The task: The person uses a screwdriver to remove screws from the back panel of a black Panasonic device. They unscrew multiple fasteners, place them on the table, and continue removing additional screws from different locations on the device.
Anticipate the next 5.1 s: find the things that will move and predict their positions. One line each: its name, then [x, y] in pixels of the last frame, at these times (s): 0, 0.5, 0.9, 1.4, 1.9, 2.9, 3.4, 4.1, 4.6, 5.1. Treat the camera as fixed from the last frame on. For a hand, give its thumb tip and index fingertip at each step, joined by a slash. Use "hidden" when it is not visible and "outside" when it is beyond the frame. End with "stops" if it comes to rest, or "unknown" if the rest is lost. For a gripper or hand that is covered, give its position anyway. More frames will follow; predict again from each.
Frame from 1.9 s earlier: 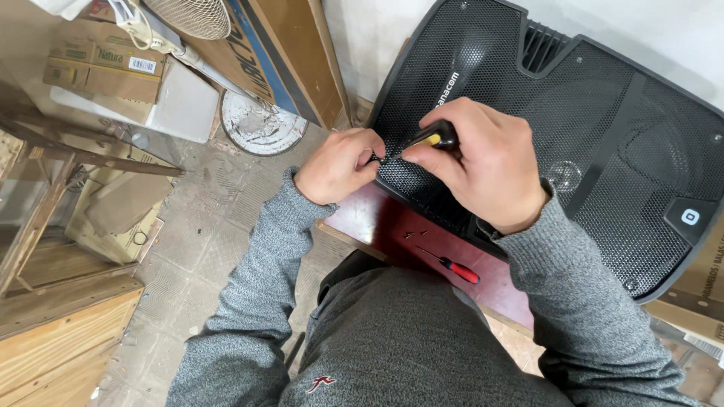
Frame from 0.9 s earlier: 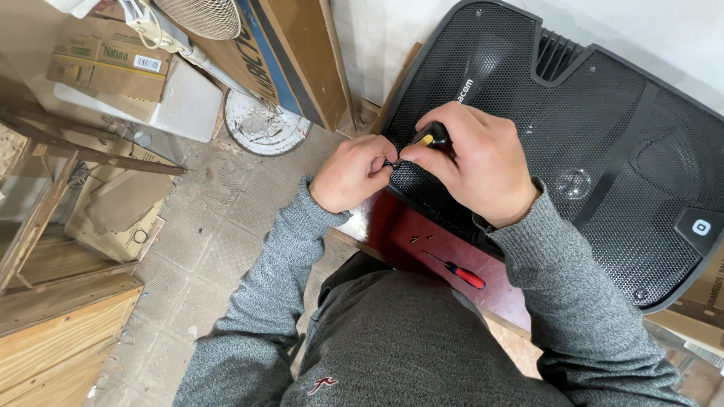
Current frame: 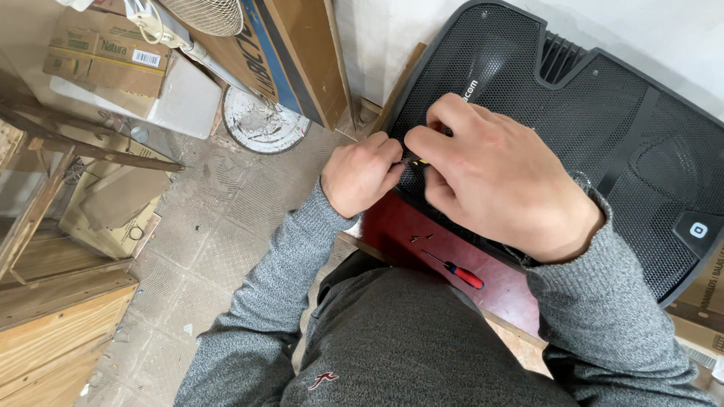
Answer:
black and yellow screwdriver: [420, 159] [418, 160] [422, 140] [495, 154] [542, 232] hidden hidden hidden hidden hidden
left hand: [401, 167]/[390, 161] [407, 162]/[388, 168] [403, 161]/[399, 155] [405, 158]/[391, 162] [351, 154]/[347, 161] [419, 181]/[380, 125] [410, 196]/[406, 94] [409, 192]/[407, 100] [413, 203]/[411, 99] [428, 203]/[461, 142]
right hand: [437, 163]/[435, 159] [413, 150]/[446, 135] [429, 153]/[403, 140] [524, 165]/[488, 138] [505, 174]/[541, 205] [422, 215]/[451, 211] [426, 217]/[448, 211] [429, 220]/[443, 209] [478, 225]/[501, 208] [484, 246]/[513, 206]

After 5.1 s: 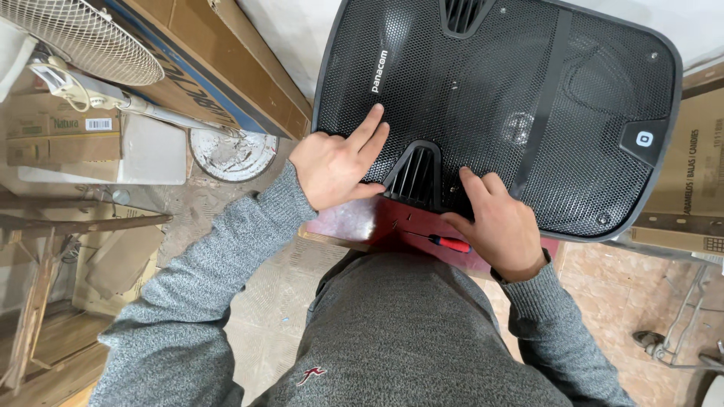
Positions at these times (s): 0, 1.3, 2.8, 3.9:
black and yellow screwdriver: hidden hidden [503, 235] [519, 188]
left hand: [379, 193]/[388, 125] [345, 181]/[313, 101] [327, 175]/[309, 132] [393, 208]/[384, 205]
right hand: [447, 218]/[463, 171] [421, 212]/[437, 184] [472, 222]/[467, 214] [544, 170]/[533, 153]

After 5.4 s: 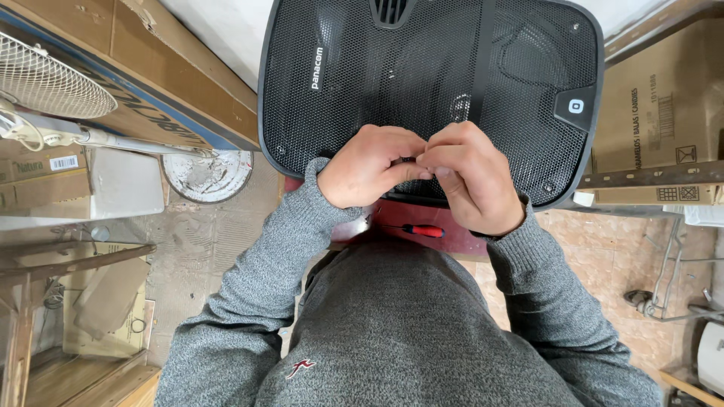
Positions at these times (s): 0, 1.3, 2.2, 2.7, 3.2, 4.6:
black and yellow screwdriver: [423, 161] [422, 152] [427, 157] [432, 156] [436, 150] [417, 173]
left hand: [434, 171]/[437, 161] [430, 171]/[428, 157] [426, 174]/[427, 155] [428, 178]/[431, 159] [421, 166]/[431, 153] [422, 187]/[418, 169]
right hand: [447, 160]/[423, 158] [425, 151]/[443, 158] [415, 160]/[459, 163] [416, 164]/[470, 165] [410, 174]/[456, 156] [411, 183]/[442, 189]

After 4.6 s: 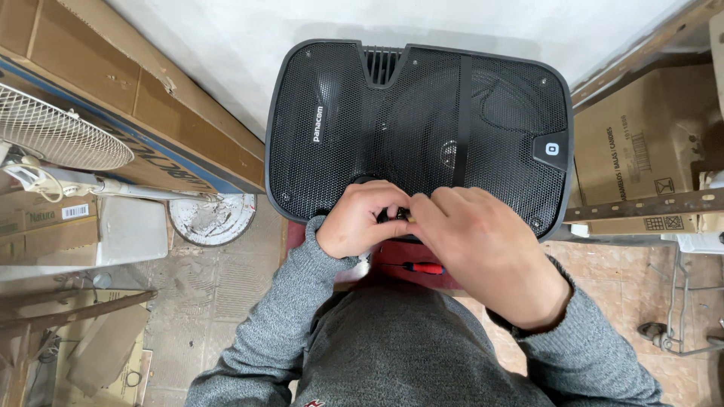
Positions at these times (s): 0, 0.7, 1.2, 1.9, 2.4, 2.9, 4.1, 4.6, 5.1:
black and yellow screwdriver: [412, 215] [424, 207] [412, 213] [425, 196] [423, 196] [410, 213] [415, 207] [421, 199] [411, 206]
left hand: [418, 227]/[414, 211] [418, 223]/[419, 206] [419, 227]/[413, 209] [415, 217]/[417, 202] [418, 223]/[409, 206] [417, 221]/[399, 211] [411, 212]/[414, 200] [418, 219]/[418, 202] [417, 217]/[423, 201]
right hand: [407, 224]/[435, 229] [415, 236]/[432, 233] [398, 222]/[437, 227] [431, 219]/[420, 217] [429, 219]/[414, 211] [398, 223]/[433, 216] [407, 214]/[445, 211] [433, 225]/[419, 207] [404, 219]/[439, 210]

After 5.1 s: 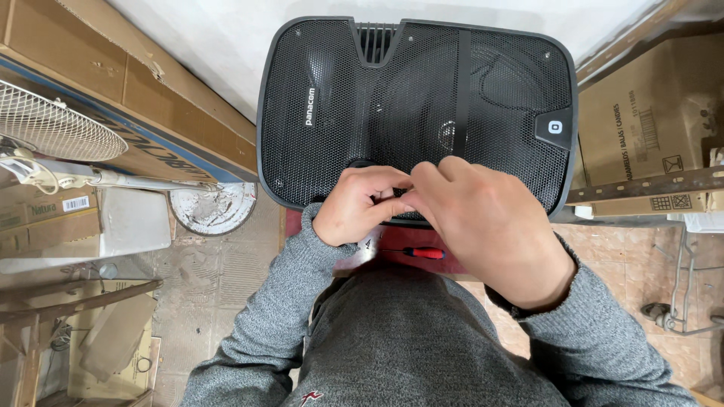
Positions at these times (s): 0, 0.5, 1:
right hand: [401, 204]/[437, 194] [402, 198]/[431, 178] [420, 193]/[436, 193]

